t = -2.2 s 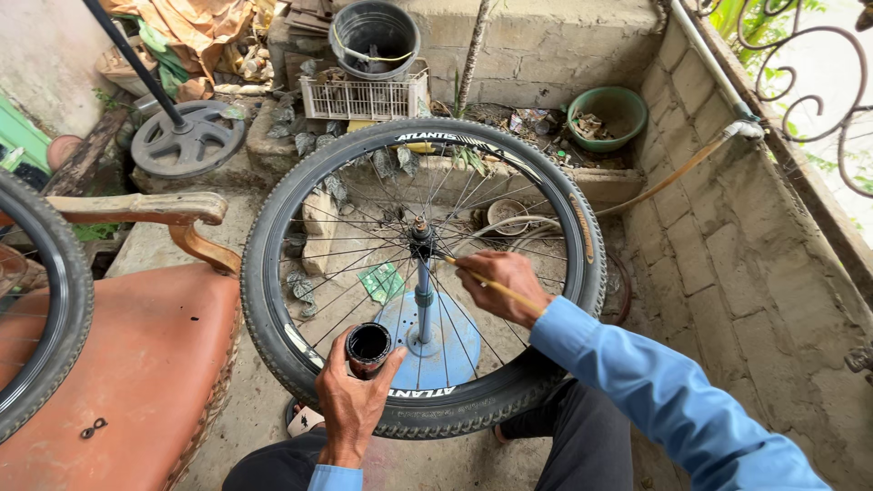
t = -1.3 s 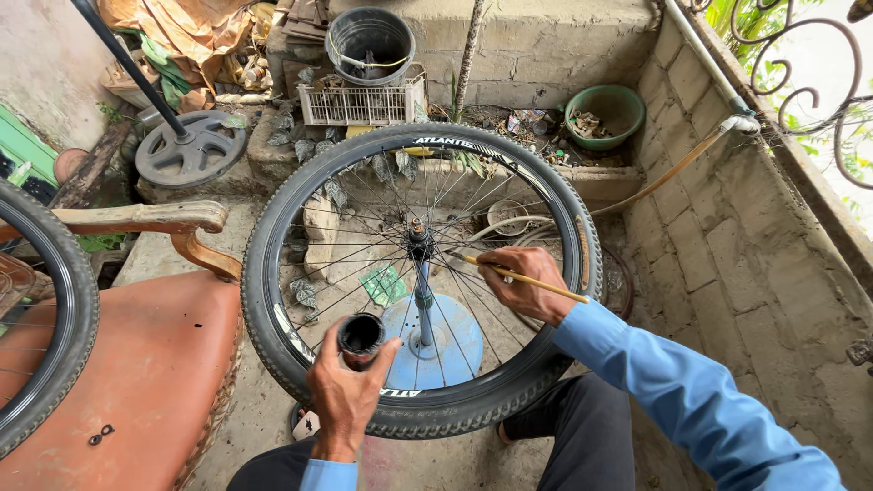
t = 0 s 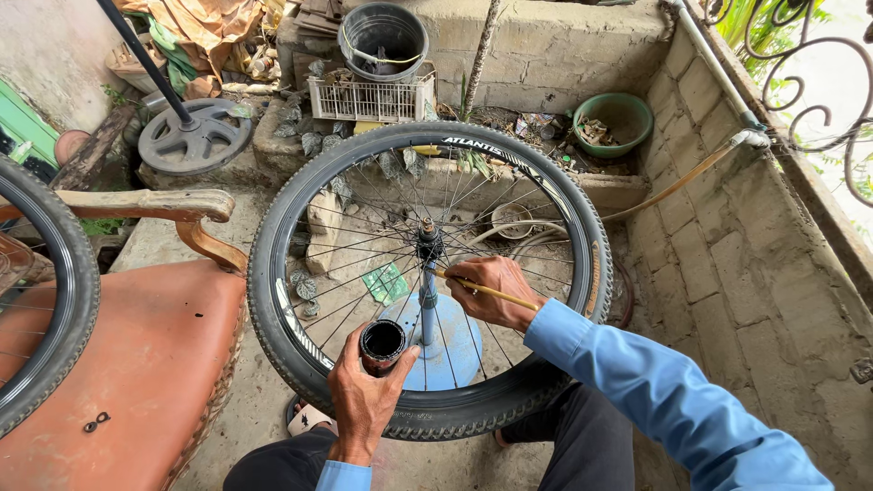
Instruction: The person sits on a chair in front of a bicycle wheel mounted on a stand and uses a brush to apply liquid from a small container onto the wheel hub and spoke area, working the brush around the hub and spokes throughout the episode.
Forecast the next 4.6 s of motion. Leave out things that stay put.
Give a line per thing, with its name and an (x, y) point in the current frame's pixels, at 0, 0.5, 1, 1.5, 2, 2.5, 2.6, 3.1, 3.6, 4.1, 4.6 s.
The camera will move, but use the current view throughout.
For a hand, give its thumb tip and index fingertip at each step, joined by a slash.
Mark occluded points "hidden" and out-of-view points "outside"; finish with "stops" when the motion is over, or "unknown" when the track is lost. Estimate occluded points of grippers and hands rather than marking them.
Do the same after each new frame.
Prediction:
thin wooden paintbrush: (486, 289) (487, 295) (480, 299) (477, 295) (547, 285) (496, 284) (501, 290) (500, 296) (498, 285) (501, 283) (494, 284)
small can of black liquid: (381, 346) (379, 346) (372, 346) (373, 345) (341, 337) (380, 347) (382, 350) (373, 350) (364, 349) (352, 343) (376, 342)
left hand: (414, 351)/(374, 324) (412, 349)/(373, 325) (406, 350)/(368, 325) (405, 350)/(367, 325) (375, 338)/(339, 318) (413, 353)/(376, 327) (414, 355)/(375, 329) (405, 354)/(366, 328) (397, 354)/(361, 329) (384, 346)/(345, 322) (409, 349)/(370, 322)
right hand: (449, 281)/(445, 275) (452, 286)/(448, 281) (441, 281)/(437, 272) (441, 288)/(437, 282) (506, 272)/(501, 263) (463, 272)/(460, 263) (466, 285)/(464, 280) (467, 294)/(466, 287) (467, 284)/(467, 279) (463, 286)/(461, 280) (456, 275)/(452, 270)

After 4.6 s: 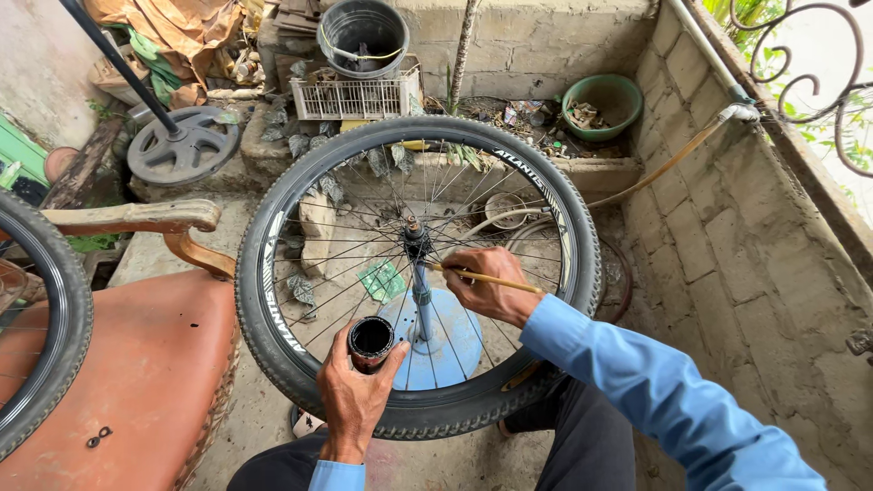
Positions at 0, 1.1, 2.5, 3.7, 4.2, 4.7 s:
thin wooden paintbrush: (484, 277) (516, 292) (532, 284) (509, 267) (511, 261) (503, 267)
small can of black liquid: (370, 342) (403, 343) (385, 345) stops
left hand: (403, 347)/(363, 322) (437, 351)/(400, 320) (419, 350)/(381, 325) stops
right hand: (446, 271)/(442, 265) (453, 311)/(451, 308) (494, 278)/(491, 266) (472, 264)/(468, 253) (474, 253)/(472, 243) (468, 259)/(463, 253)

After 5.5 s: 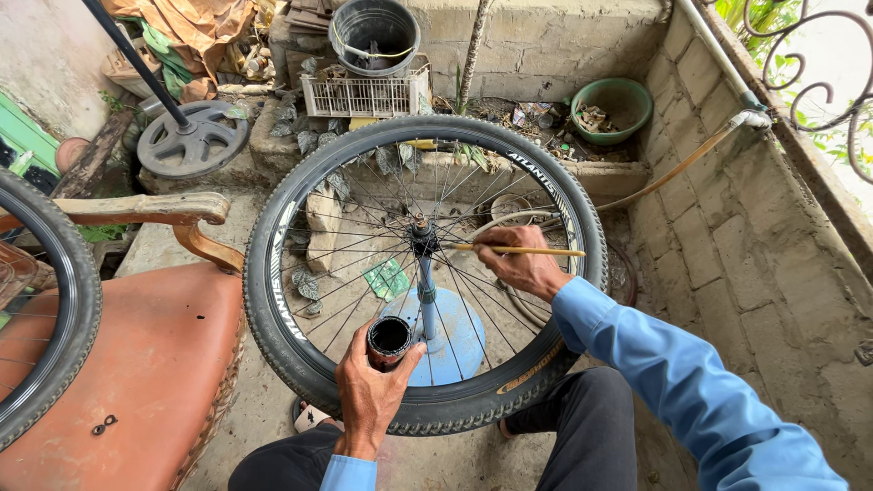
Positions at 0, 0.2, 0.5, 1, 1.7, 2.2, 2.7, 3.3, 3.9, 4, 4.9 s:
thin wooden paintbrush: (516, 250) (524, 257) (514, 253) (515, 251) (533, 243) (547, 273) (484, 306) (492, 297) (486, 323) (483, 315) (474, 319)
small can of black liquid: (389, 342) (391, 342) (389, 342) (390, 342) (390, 342) (395, 340) (395, 338) (403, 337) (409, 334) (407, 333) (397, 338)
left hand: (421, 348)/(383, 321) (421, 347)/(384, 321) (421, 347)/(384, 322) (422, 347)/(385, 321) (423, 347)/(384, 321) (425, 345)/(385, 318) (427, 342)/(384, 316) (434, 340)/(396, 317) (438, 339)/(401, 315) (437, 338)/(398, 315) (429, 342)/(388, 317)
right hand: (482, 248)/(476, 243) (489, 260)/(484, 254) (483, 255)/(479, 249) (482, 256)/(476, 249) (496, 252)/(494, 248) (501, 264)/(490, 262) (455, 290)/(452, 276) (463, 285)/(455, 272) (464, 304)/(454, 279) (458, 298)/(449, 273) (443, 302)/(438, 280)

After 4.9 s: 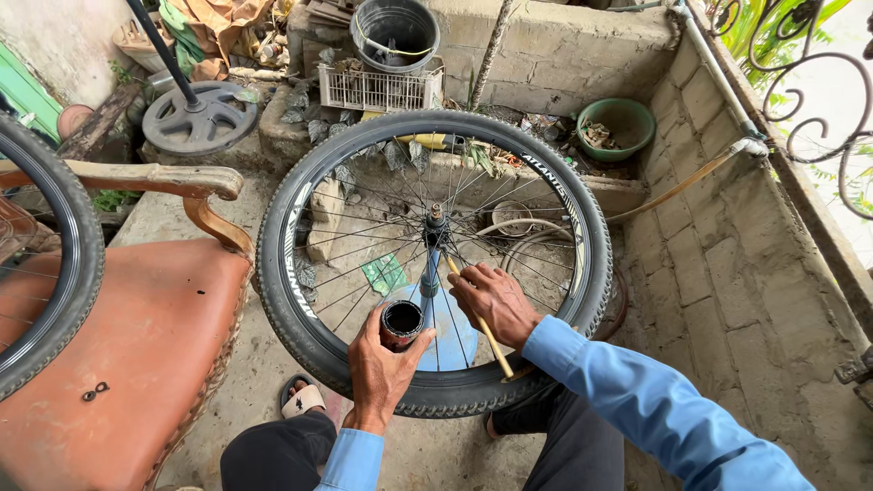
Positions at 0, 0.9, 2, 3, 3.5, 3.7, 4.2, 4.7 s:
thin wooden paintbrush: (477, 314) (578, 330) (524, 323) (481, 313) (483, 307) (483, 309) (479, 306) (509, 319)
small can of black liquid: (400, 326) (451, 331) (382, 336) (396, 338) (396, 338) (396, 339) (395, 340) (414, 350)
left hand: (431, 332)/(392, 305) (480, 341)/(442, 310) (411, 339)/(368, 311) (425, 341)/(385, 315) (424, 342)/(386, 317) (424, 342)/(385, 317) (425, 343)/(383, 318) (440, 355)/(401, 328)
right hand: (448, 294)/(444, 273) (535, 302)/(530, 281) (490, 303)/(485, 288) (456, 299)/(448, 274) (450, 288)/(444, 267) (447, 289)/(442, 266) (443, 288)/(438, 263) (473, 300)/(469, 283)

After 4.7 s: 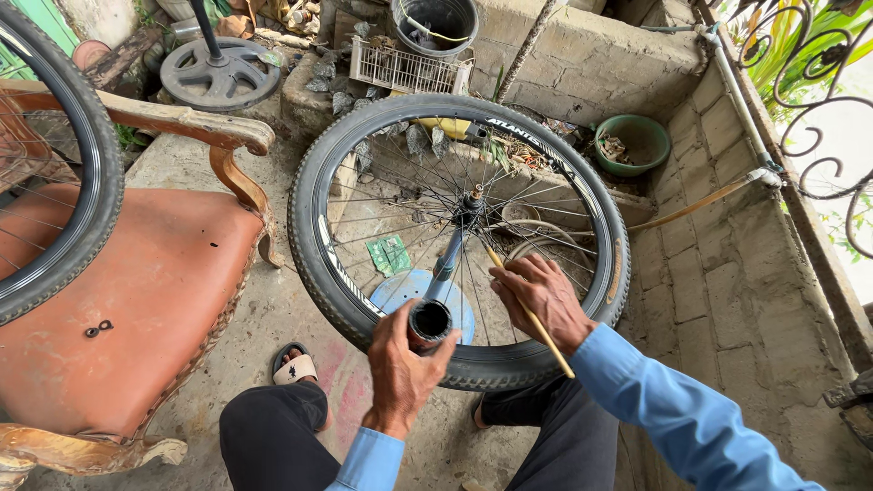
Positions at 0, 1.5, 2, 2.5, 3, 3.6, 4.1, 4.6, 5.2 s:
thin wooden paintbrush: (527, 307) (514, 294) (505, 289) (511, 290) (515, 288) (526, 277) (548, 307) (505, 292) (485, 288)
small can of black liquid: (428, 326) (407, 314) (411, 319) (413, 320) (415, 319) (428, 327) (421, 322) (400, 318) (406, 320)
left hand: (454, 334)/(418, 303) (438, 321)/(398, 290) (440, 326)/(402, 296) (442, 328)/(405, 297) (444, 329)/(407, 297) (456, 337)/(420, 304) (452, 327)/(418, 300) (433, 324)/(391, 295) (438, 328)/(398, 296)
right hand: (493, 285)/(490, 268) (483, 278)/(479, 243) (469, 271)/(465, 239) (482, 271)/(477, 244) (486, 264)/(484, 239) (487, 249)/(484, 231) (513, 277)/(512, 254) (477, 271)/(476, 252) (459, 267)/(462, 245)

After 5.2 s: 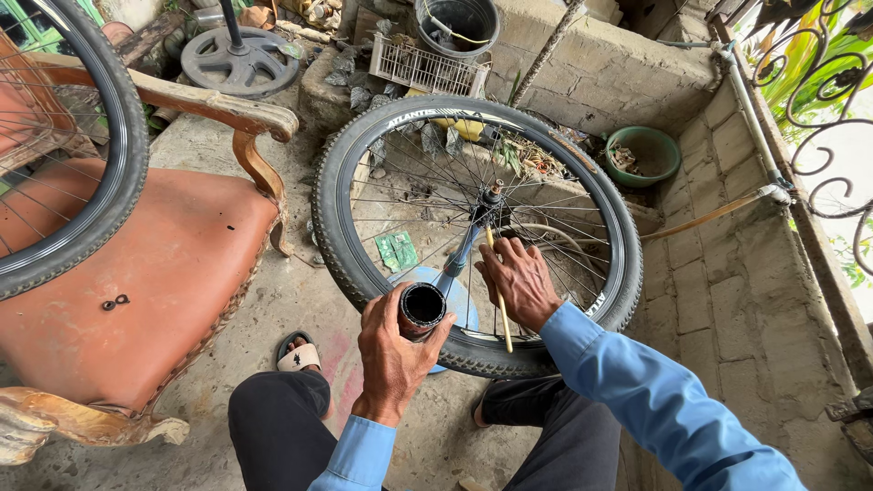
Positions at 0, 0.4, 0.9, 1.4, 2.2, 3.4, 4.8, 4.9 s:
thin wooden paintbrush: (498, 284) (514, 285) (514, 278) (550, 298) (519, 280) (524, 281) (523, 274) (517, 271)
small can of black liquid: (420, 310) (428, 316) (425, 310) (449, 328) (426, 315) (451, 320) (444, 302) (443, 302)
left hand: (450, 320)/(414, 286) (458, 325)/(417, 290) (453, 322)/(412, 286) (479, 338)/(438, 301) (455, 324)/(415, 289) (479, 327)/(434, 291) (470, 311)/(427, 273) (469, 311)/(426, 272)
right hand: (473, 262)/(477, 240) (483, 262)/(484, 242) (483, 255)/(484, 244) (522, 271)/(513, 250) (497, 262)/(504, 255) (499, 258)/(503, 241) (502, 249)/(507, 244) (501, 243)/(506, 242)

